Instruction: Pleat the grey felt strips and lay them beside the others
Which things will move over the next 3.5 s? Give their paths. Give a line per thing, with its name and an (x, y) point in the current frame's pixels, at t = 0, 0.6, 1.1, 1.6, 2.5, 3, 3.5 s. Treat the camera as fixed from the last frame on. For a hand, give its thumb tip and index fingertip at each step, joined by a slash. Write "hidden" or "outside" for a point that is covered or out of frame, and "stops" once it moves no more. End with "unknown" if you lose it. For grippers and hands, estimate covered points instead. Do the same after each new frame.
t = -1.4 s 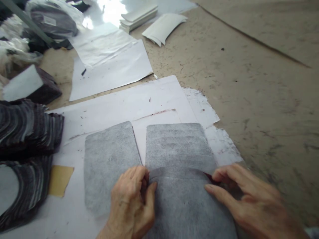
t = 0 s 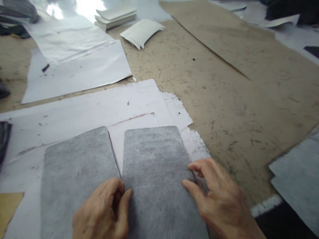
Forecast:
stack of grey felt pieces: (159, 187) (159, 187) (160, 187) (160, 188) (159, 184) (159, 183) (159, 178)
left hand: (127, 190)/(121, 192) (125, 186)/(125, 180) (125, 182)/(116, 199) (126, 185)/(119, 199) (127, 185)/(120, 198) (126, 183)/(120, 198) (123, 184)/(123, 174)
right hand: (192, 175)/(191, 173) (188, 173)/(193, 173) (188, 175)/(201, 191) (189, 175)/(200, 187) (186, 175)/(196, 183) (187, 175)/(200, 190) (187, 174)/(187, 158)

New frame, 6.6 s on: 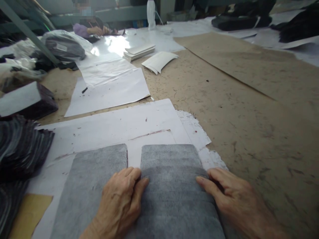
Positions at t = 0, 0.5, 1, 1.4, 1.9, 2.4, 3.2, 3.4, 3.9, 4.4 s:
stack of grey felt pieces: (174, 197) (174, 196) (174, 191) (176, 199) (176, 202) (175, 200) (175, 199) (175, 202) (175, 224) (173, 220)
left hand: (146, 178)/(139, 188) (144, 177)/(140, 187) (167, 216)/(161, 182) (179, 228)/(161, 182) (148, 173)/(148, 164) (145, 169)/(141, 171) (142, 162)/(140, 170) (142, 162)/(140, 163) outside/(138, 227) outside/(144, 220)

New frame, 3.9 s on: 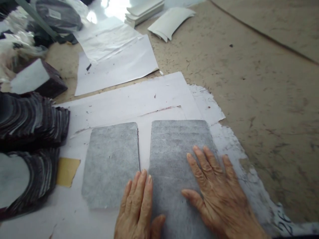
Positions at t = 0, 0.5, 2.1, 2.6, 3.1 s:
stack of grey felt pieces: (183, 183) (182, 180) (184, 170) (181, 166) (184, 162)
left hand: (155, 207)/(151, 184) (156, 201)/(156, 179) unknown
right hand: (186, 191)/(190, 158) (188, 195)/(189, 169) (212, 175)/(224, 169) (207, 177)/(216, 175) (220, 152)/(226, 141)

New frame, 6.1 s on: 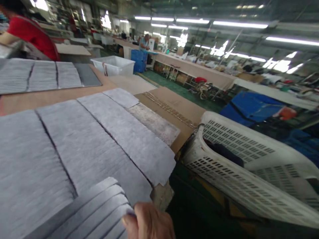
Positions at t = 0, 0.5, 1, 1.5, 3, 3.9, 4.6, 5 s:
stack of grey felt pieces: (90, 216) (154, 150) (157, 113) (146, 110) (140, 110) (142, 111) stops
right hand: (130, 211)/(134, 219) (174, 142)/(174, 146) (164, 99)/(166, 107) (145, 98)/(147, 101) (136, 98)/(138, 100) (136, 98)/(138, 99) (140, 96)/(140, 98) (143, 105)/(143, 103)

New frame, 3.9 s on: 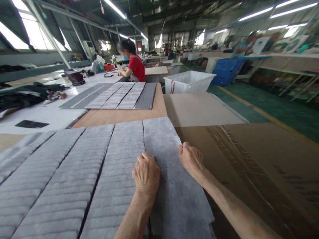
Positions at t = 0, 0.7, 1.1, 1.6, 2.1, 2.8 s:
left hand: (151, 155)/(147, 158) (186, 207)/(175, 176) (188, 209)/(174, 176) stops
right hand: (180, 146)/(184, 149) (187, 150)/(187, 151) (186, 171)/(188, 164) (186, 166)/(191, 171) (187, 166)/(191, 172) (185, 167)/(190, 168)

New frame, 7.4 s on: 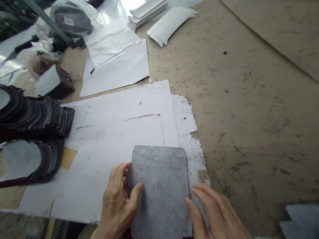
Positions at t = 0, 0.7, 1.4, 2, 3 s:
stack of grey felt pieces: (160, 190) (155, 189) (152, 183) stops
left hand: (138, 181)/(131, 166) (141, 178)/(138, 168) (141, 163)/(139, 147) (130, 159)/(125, 168) (130, 162)/(133, 154)

